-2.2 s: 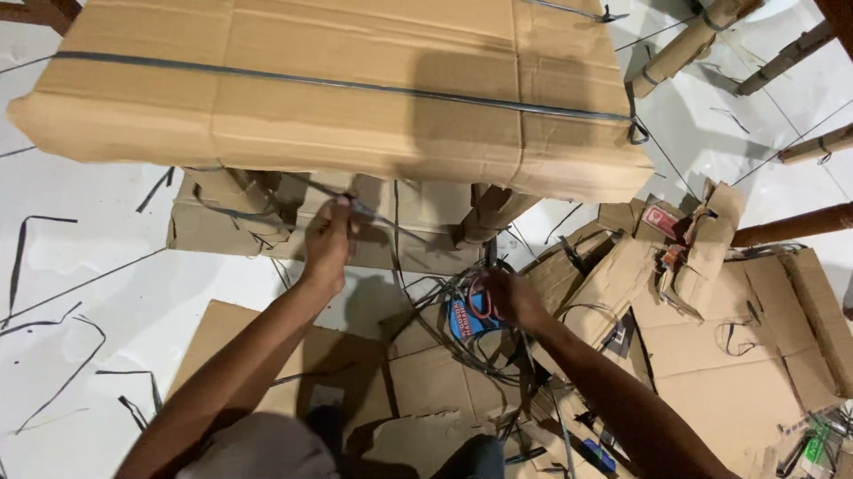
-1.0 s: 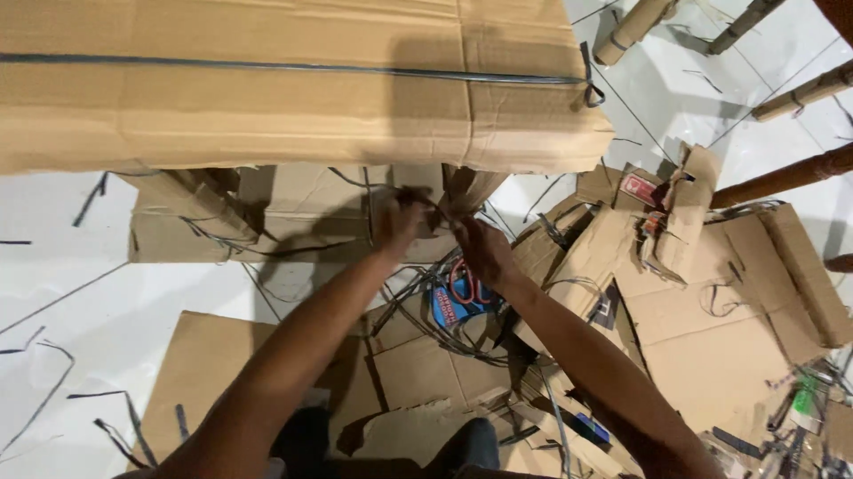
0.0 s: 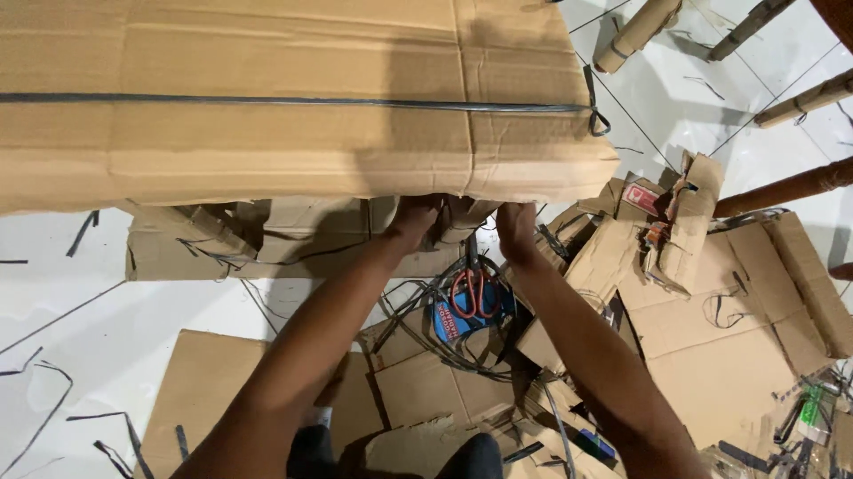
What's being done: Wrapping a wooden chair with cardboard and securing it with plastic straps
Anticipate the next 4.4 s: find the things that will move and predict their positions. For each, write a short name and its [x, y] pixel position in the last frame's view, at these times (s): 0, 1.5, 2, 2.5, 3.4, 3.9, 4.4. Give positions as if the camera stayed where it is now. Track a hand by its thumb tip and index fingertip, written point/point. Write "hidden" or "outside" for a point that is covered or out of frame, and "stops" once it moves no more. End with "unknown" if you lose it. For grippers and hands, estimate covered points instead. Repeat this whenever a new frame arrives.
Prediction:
dark grey plastic strap: [349, 247] [275, 220] [276, 223] outside outside outside outside
left hand: [448, 190]/[444, 186] outside outside outside outside outside outside
right hand: [504, 202]/[503, 206] [586, 59]/[596, 45] [544, 41]/[537, 15] [565, 31]/[566, 54] outside outside outside

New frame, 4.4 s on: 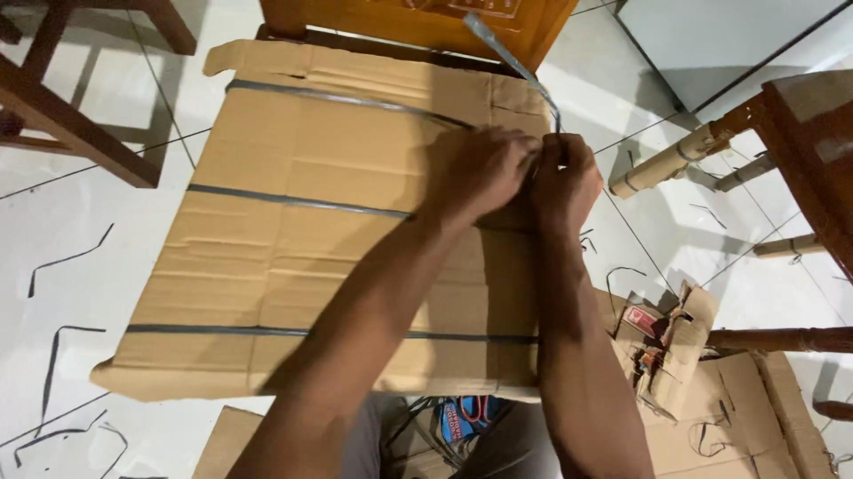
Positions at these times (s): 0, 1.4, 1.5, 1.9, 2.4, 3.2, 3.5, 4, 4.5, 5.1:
dark grey plastic strap: [400, 109] [380, 116] [350, 106] [380, 113] [399, 125] [417, 137] [427, 135] [426, 129] [418, 128] [420, 122]
left hand: [528, 150]/[538, 153] [508, 183]/[536, 117] [443, 159]/[466, 111] [227, 90]/[237, 87] [220, 98]/[222, 94] [548, 149]/[543, 156] [550, 126]/[551, 129] [550, 132]/[551, 137] [543, 144]/[555, 135] [541, 144]/[546, 138]
right hand: [555, 139]/[553, 143] [516, 133]/[509, 143] [523, 124]/[508, 138] [535, 121]/[516, 133] [564, 124]/[540, 138] [592, 126]/[571, 141] [596, 149]/[592, 141] [606, 135]/[589, 132] [574, 128]/[574, 112] [647, 118]/[639, 104]

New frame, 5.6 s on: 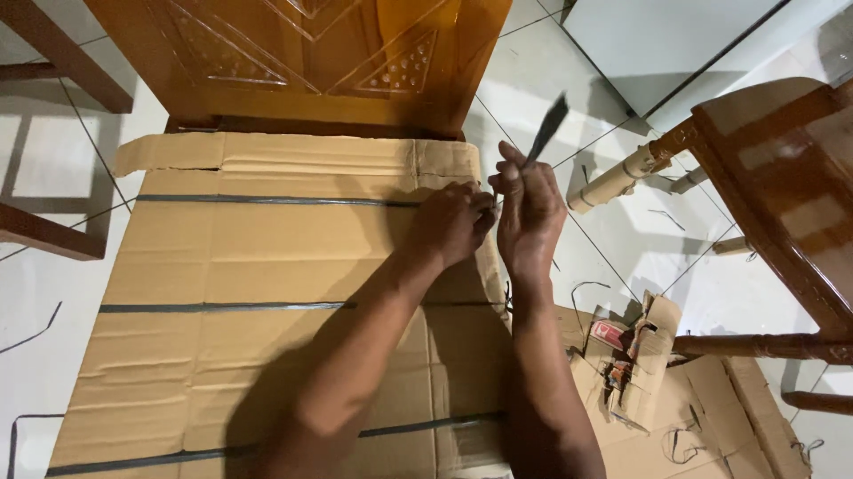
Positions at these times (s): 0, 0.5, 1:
left hand: [491, 220]/[490, 211] [496, 188]/[494, 203] [497, 191]/[499, 192]
right hand: [509, 162]/[503, 146] [497, 210]/[499, 206] [489, 208]/[495, 199]

